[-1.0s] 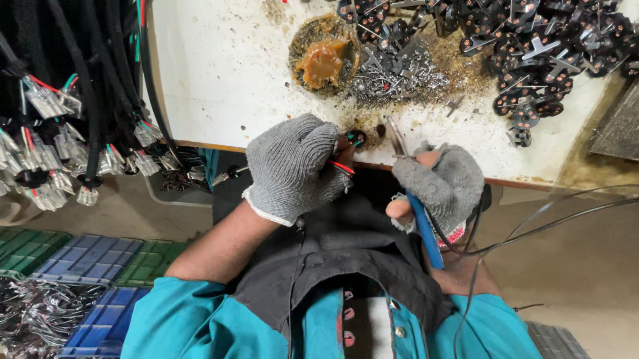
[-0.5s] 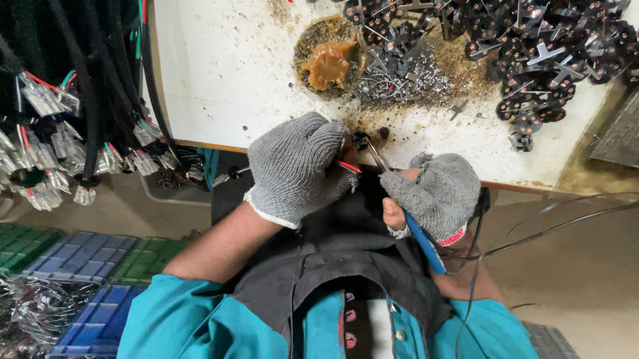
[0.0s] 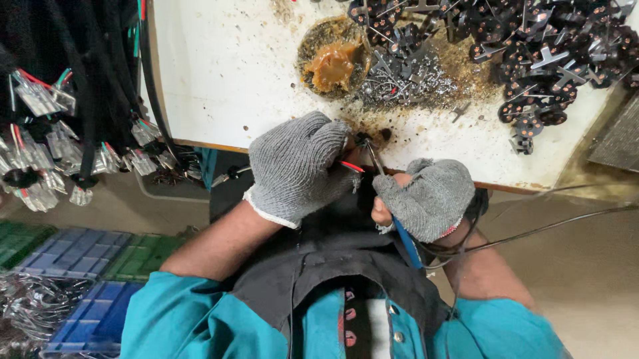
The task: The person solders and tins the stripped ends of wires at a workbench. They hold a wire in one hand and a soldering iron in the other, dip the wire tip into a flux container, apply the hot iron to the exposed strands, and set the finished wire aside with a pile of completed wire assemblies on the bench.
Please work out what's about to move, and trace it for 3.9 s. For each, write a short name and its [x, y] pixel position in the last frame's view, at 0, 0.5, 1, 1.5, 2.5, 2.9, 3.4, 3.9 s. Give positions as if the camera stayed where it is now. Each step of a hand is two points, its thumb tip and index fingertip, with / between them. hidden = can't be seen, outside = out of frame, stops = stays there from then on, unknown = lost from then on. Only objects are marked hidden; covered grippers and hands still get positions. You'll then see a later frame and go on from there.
blue-handled soldering iron: [395, 211] [402, 211] [409, 211] [418, 209] [398, 209] [437, 200] [423, 165] [423, 183]
right hand: [375, 189]/[389, 207] [383, 202]/[383, 182] [384, 200]/[386, 180] [396, 202]/[396, 181] [384, 200]/[393, 199] [401, 190]/[408, 168] [379, 151]/[409, 140] [361, 178]/[377, 161]

